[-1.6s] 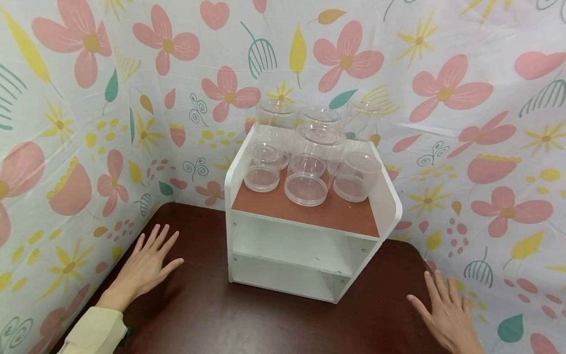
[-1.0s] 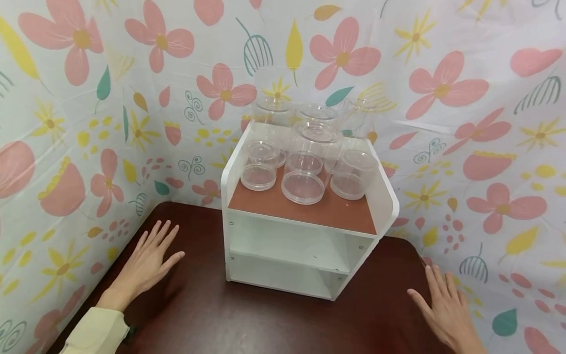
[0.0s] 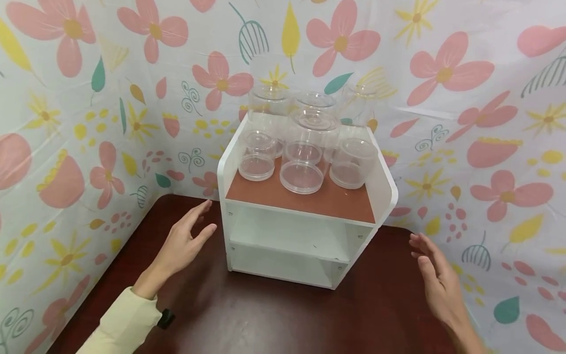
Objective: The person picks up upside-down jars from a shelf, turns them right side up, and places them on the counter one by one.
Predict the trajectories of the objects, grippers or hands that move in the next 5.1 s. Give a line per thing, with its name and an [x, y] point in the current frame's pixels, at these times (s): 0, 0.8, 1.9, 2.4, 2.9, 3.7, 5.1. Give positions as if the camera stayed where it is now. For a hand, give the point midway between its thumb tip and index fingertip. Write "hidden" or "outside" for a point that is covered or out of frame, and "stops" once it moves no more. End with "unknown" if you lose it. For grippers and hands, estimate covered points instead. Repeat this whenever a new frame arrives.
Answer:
left hand: [222, 214] [240, 207] stops
right hand: [429, 244] [432, 203] [399, 158] [387, 149] [375, 147] [362, 150] [383, 144]

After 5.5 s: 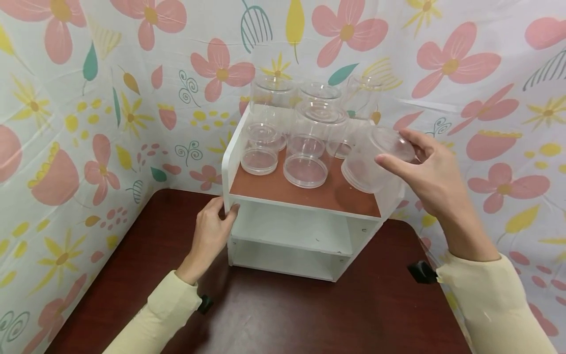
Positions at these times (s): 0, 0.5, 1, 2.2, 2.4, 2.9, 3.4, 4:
short clear plastic jar: [377, 160] [385, 170] [390, 186] [377, 239] [369, 250] [357, 259] [339, 268] [322, 279]
right hand: [398, 143] [407, 154] [412, 173] [399, 233] [391, 244] [379, 254] [360, 260] [343, 269]

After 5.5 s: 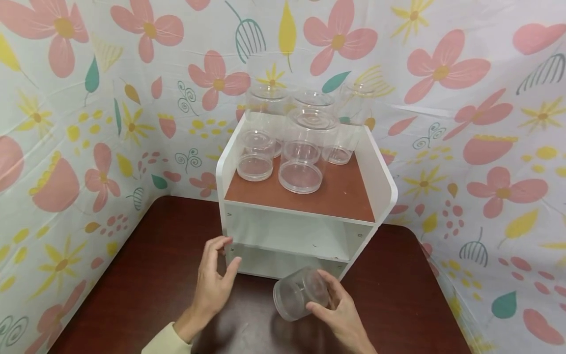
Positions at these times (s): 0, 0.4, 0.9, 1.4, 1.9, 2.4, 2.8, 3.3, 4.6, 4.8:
short clear plastic jar: [300, 293] [296, 293] [293, 293] [291, 292] [284, 292] [274, 291] [265, 290] [259, 292] [235, 283] [233, 282]
left hand: [245, 248] [272, 274] [286, 291] [289, 294] [283, 293] [272, 290] [265, 286] [263, 288] [246, 275] [245, 275]
right hand: [322, 287] [319, 287] [316, 287] [313, 287] [326, 278] [370, 257] [382, 240] [373, 231] stops

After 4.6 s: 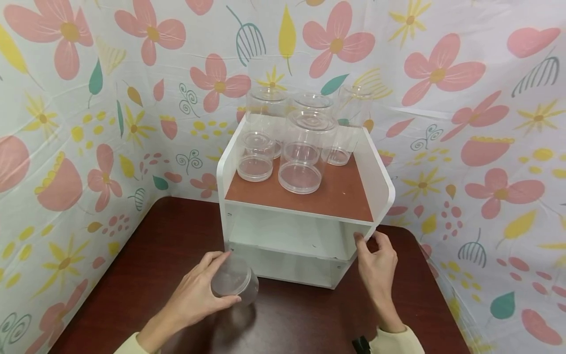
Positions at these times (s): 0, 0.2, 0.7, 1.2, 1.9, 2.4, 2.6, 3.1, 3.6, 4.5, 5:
left hand: [245, 274] [245, 275] [246, 277] [248, 282] [250, 285] [251, 287] [251, 287] [251, 286] [252, 285] [252, 237] [259, 170]

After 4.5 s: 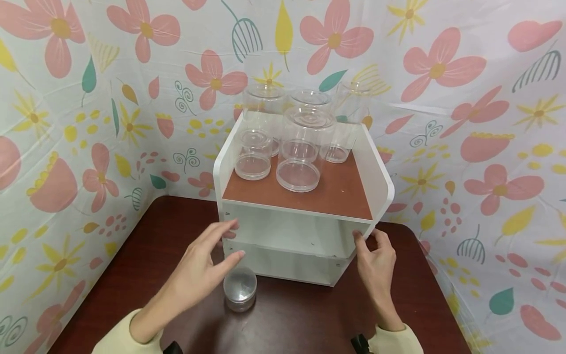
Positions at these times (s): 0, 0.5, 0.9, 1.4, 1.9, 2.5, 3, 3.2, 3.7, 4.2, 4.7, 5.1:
short clear plastic jar: [254, 154] [254, 154] [254, 154] [254, 154] [253, 155] [253, 155] [254, 154] [255, 158] [251, 170] [252, 188] [252, 217] [253, 239]
left hand: [250, 236] [256, 169] [260, 128] [265, 131] [266, 138] [266, 137] [267, 134] [266, 139] [260, 150] [261, 175] [261, 205] [260, 226]

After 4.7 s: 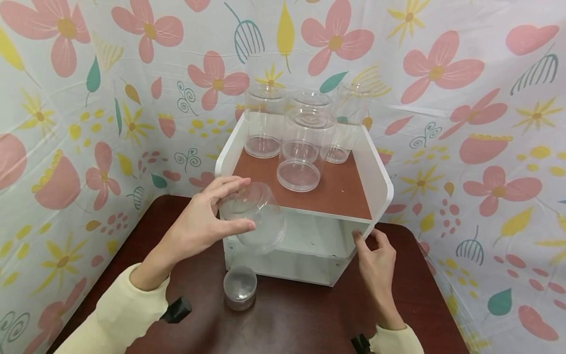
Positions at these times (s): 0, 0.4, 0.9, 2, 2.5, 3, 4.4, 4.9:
short clear plastic jar: [253, 216] [254, 238] [261, 259] [274, 273] [277, 273] [278, 272] [290, 280] [300, 279]
left hand: [262, 204] [261, 224] [271, 246] [280, 261] [280, 260] [279, 258] [279, 263] [251, 246]
right hand: [368, 230] [368, 230] [367, 230] [366, 235] [365, 257] [328, 272] [306, 283] [321, 282]

